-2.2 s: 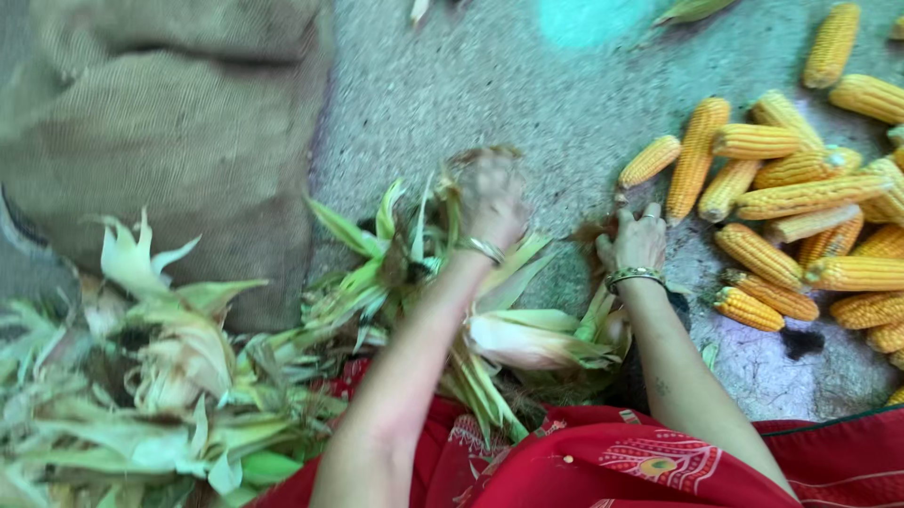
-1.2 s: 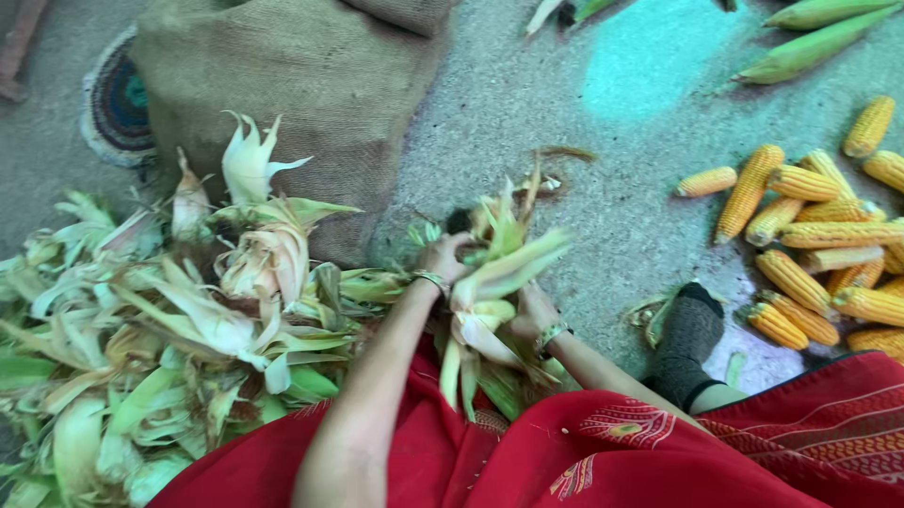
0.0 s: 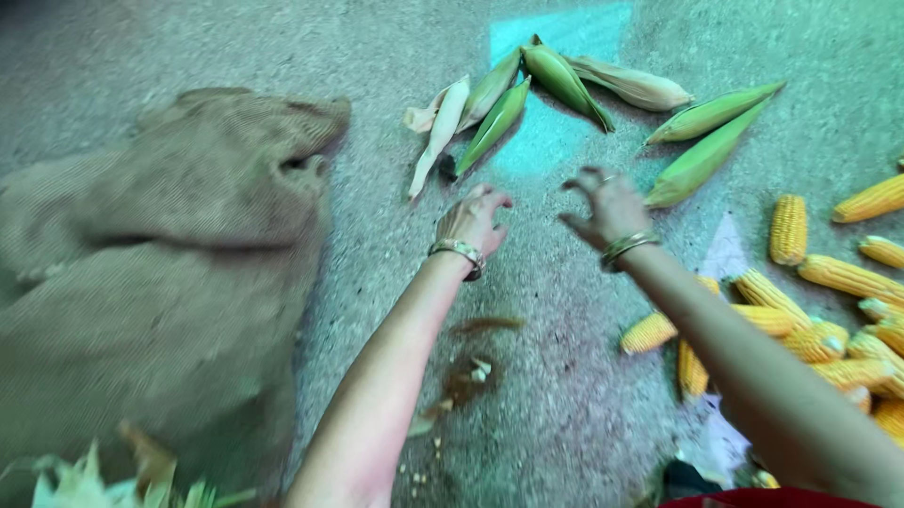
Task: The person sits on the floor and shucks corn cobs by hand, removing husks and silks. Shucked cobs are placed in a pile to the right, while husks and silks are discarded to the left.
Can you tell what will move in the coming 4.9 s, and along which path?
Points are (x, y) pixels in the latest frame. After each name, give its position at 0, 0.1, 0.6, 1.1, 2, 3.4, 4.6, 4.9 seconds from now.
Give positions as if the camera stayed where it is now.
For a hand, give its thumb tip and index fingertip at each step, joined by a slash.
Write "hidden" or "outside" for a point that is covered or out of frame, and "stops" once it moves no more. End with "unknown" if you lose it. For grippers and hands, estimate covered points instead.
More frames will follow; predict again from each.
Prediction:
corn cob with dark silk tuft: (494, 124) (494, 124) (499, 136) (507, 152) (539, 204) outside outside (521, 468)
long pointed corn cob: (702, 159) (702, 159) (687, 203) (690, 164) (651, 195) outside stops
whitish corn cob with loose husk: (441, 130) (441, 130) (452, 121) (457, 130) (477, 154) (444, 460) stops
small light green corn cob: (487, 92) (487, 92) (487, 92) (505, 97) (517, 92) (476, 423) stops
plump green corn cob: (562, 80) (562, 80) (562, 80) (562, 80) (547, 91) (511, 396) stops
pale cream unshucked corn cob: (636, 87) (636, 87) (636, 87) (573, 100) (574, 97) (557, 373) stops
slender green corn cob: (709, 114) (709, 114) (679, 137) (618, 139) (597, 170) outside stops
left hand: (503, 229)/(507, 202) (514, 200)/(514, 172) (509, 158)/(476, 99) (524, 153)/(489, 95) (556, 144)/(547, 99) outside (555, 503)/(566, 493) (555, 475)/(556, 467)
right hand: (560, 221)/(567, 189) (591, 181)/(612, 145) (666, 112)/(714, 97) (586, 140)/(606, 112) (563, 146)/(579, 102) (582, 411)/(543, 366) (593, 459)/(561, 405) (596, 448)/(571, 404)

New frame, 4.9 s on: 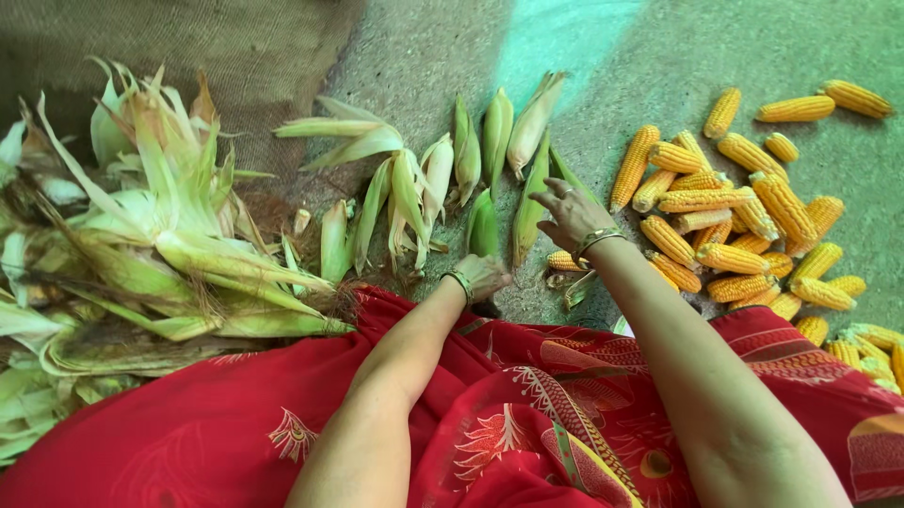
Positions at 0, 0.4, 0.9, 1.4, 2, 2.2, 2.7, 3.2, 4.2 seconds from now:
corn cob with dark silk tuft: (483, 237) (495, 224) (520, 255) (522, 255) (519, 272) (518, 266) (516, 272) (515, 262) (535, 219)
left hand: (498, 284)/(499, 284) (515, 244)/(522, 245) (527, 205)/(519, 196) (526, 228)/(513, 218) (512, 226)/(513, 207) (511, 222)/(516, 203) (517, 220)/(521, 208) (506, 224)/(511, 215) (516, 188)/(517, 180)
right hand: (542, 225)/(533, 193) (540, 212)/(536, 194) (516, 232)/(527, 217) (538, 217)/(541, 203) (532, 228)/(532, 222) (531, 226)/(533, 212) (535, 229)/(542, 214) (524, 225)/(530, 215) (550, 181)/(531, 192)

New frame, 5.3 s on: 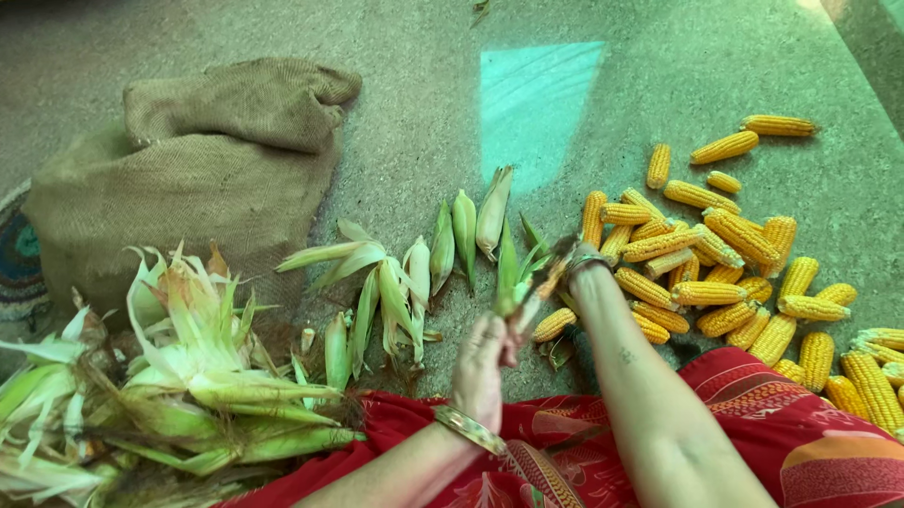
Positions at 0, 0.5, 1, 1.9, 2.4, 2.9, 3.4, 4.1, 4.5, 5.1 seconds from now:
corn cob with dark silk tuft: (525, 299) (493, 281) (498, 289) (440, 286) (424, 287) (458, 298) (409, 283) (409, 286) (508, 258) (721, 225)
left hand: (497, 321)/(513, 329) (505, 298)/(488, 281) (501, 284)/(503, 268) (435, 226)/(473, 256) (420, 225)/(456, 256) (424, 248)/(452, 258) (401, 234)/(423, 257) (386, 238)/(409, 252) (491, 233)/(512, 236) (665, 239)/(675, 241)
right hand: (597, 226)/(575, 230) (557, 231)/(528, 236) (541, 245)/(558, 267) (506, 262)/(509, 303) (463, 314)/(485, 246) (474, 302)/(495, 282) (456, 356)/(464, 319) (450, 307)/(455, 282) (505, 275)/(517, 242) (675, 243)/(692, 230)

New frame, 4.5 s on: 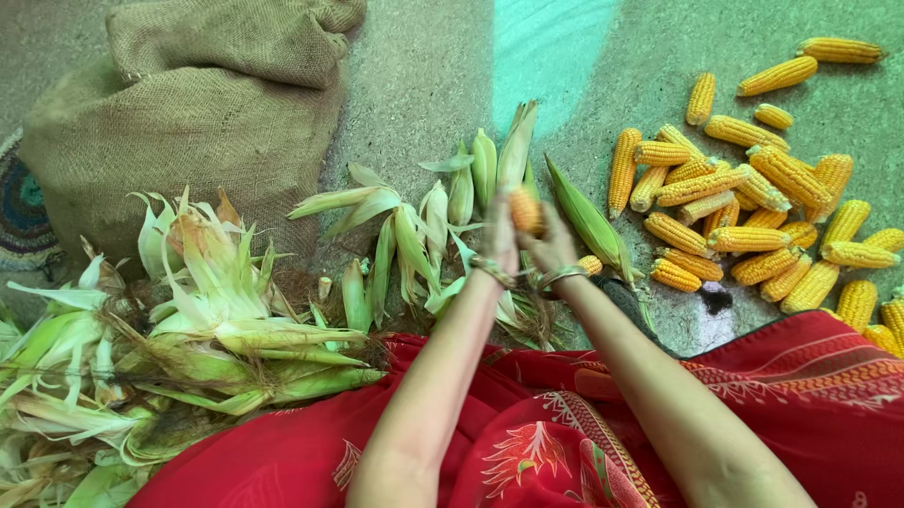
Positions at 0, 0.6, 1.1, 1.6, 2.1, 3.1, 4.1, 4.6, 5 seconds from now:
corn cob with dark silk tuft: (525, 214) (740, 178) (740, 210) stops
long pointed corn cob: (586, 219) (586, 219) (584, 208) (506, 222) (521, 275) (520, 281) (532, 265) (549, 242) (538, 221)
left hand: (503, 189)/(523, 194) (680, 195)/(689, 197) (555, 239)/(559, 241) (519, 206)/(503, 183) (532, 238)/(519, 220) (516, 224)/(517, 216) (523, 238)/(520, 233) (531, 225)/(540, 233) (519, 245)/(531, 252)
right hand: (516, 234)/(529, 199) (688, 199)/(705, 186) (594, 246)/(613, 234) (540, 241)/(515, 251) (534, 235)/(533, 219) (522, 223)/(528, 217) (555, 210)/(538, 218) (574, 170)/(567, 179) (555, 138)/(555, 149)

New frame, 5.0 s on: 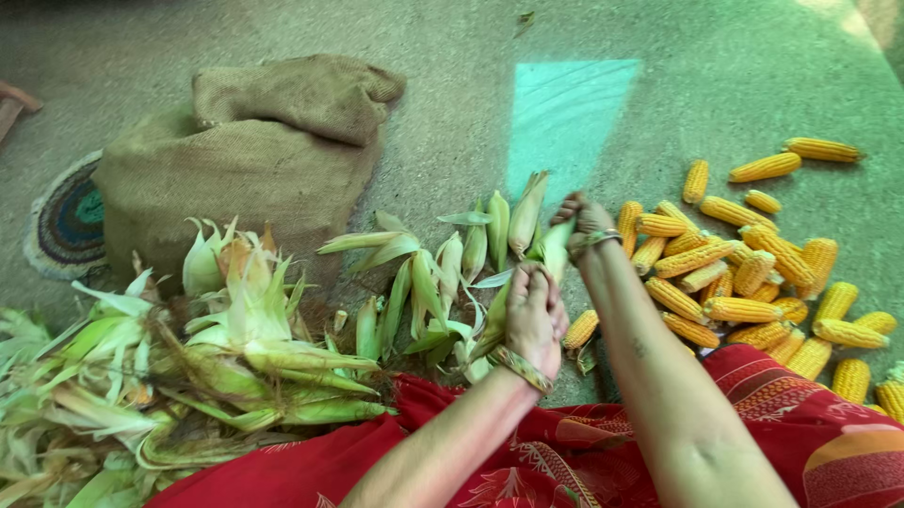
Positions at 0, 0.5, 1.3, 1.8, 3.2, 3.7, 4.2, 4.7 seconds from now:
long pointed corn cob: (555, 254) (564, 269) (569, 237) (551, 229) (524, 315) (520, 331) stops
left hand: (537, 272)/(548, 279) (520, 313)/(527, 319) (559, 253)/(554, 287) (548, 251)/(551, 273) (528, 283)/(524, 270) (525, 291)/(518, 283) (512, 289)/(510, 281) (509, 290)/(511, 282)
right hand: (574, 188)/(573, 197) (623, 193)/(610, 203) (577, 183)/(586, 191) (522, 235)/(534, 236) (510, 303)/(521, 281) (505, 321)/(512, 297) (520, 289)/(523, 274) (511, 292)/(517, 281)

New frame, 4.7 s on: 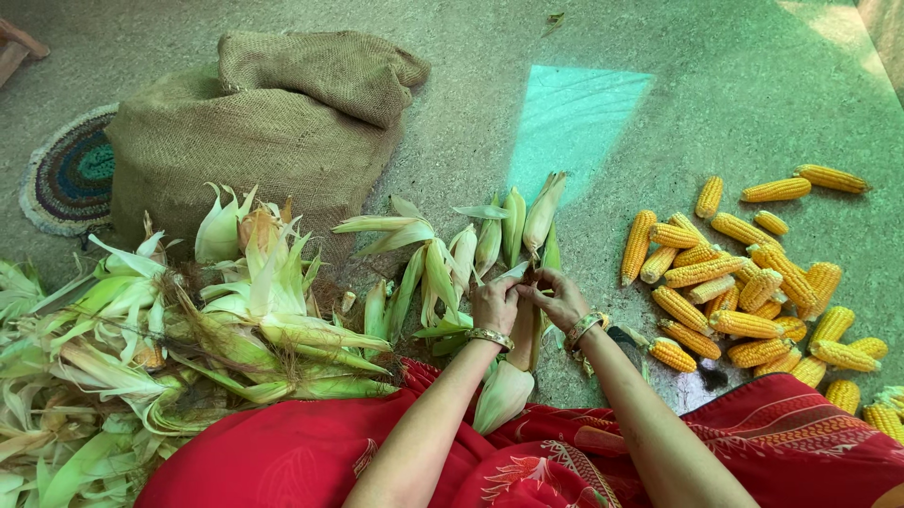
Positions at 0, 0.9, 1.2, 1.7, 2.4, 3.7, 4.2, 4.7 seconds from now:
long pointed corn cob: (524, 327) (627, 276) (578, 277) (546, 279) (583, 296) (520, 290) (525, 285) (504, 294)
large leafy corn husk with silk: hidden hidden hidden hidden hidden (580, 245) (588, 261) (581, 280)
left hand: (515, 288)/(517, 280) (531, 286)/(537, 291) (468, 279)/(475, 277) (548, 316)/(518, 275) (563, 325)/(537, 295) (529, 315)/(513, 281) (520, 311)/(517, 273) (511, 269)/(486, 288)
right hand: (518, 290)/(524, 280) (702, 246)/(675, 244) (635, 234)/(613, 238) (581, 242)/(554, 248) (545, 236)/(534, 246) (631, 199)/(675, 190) (528, 296)/(517, 241) (515, 314)/(517, 277)

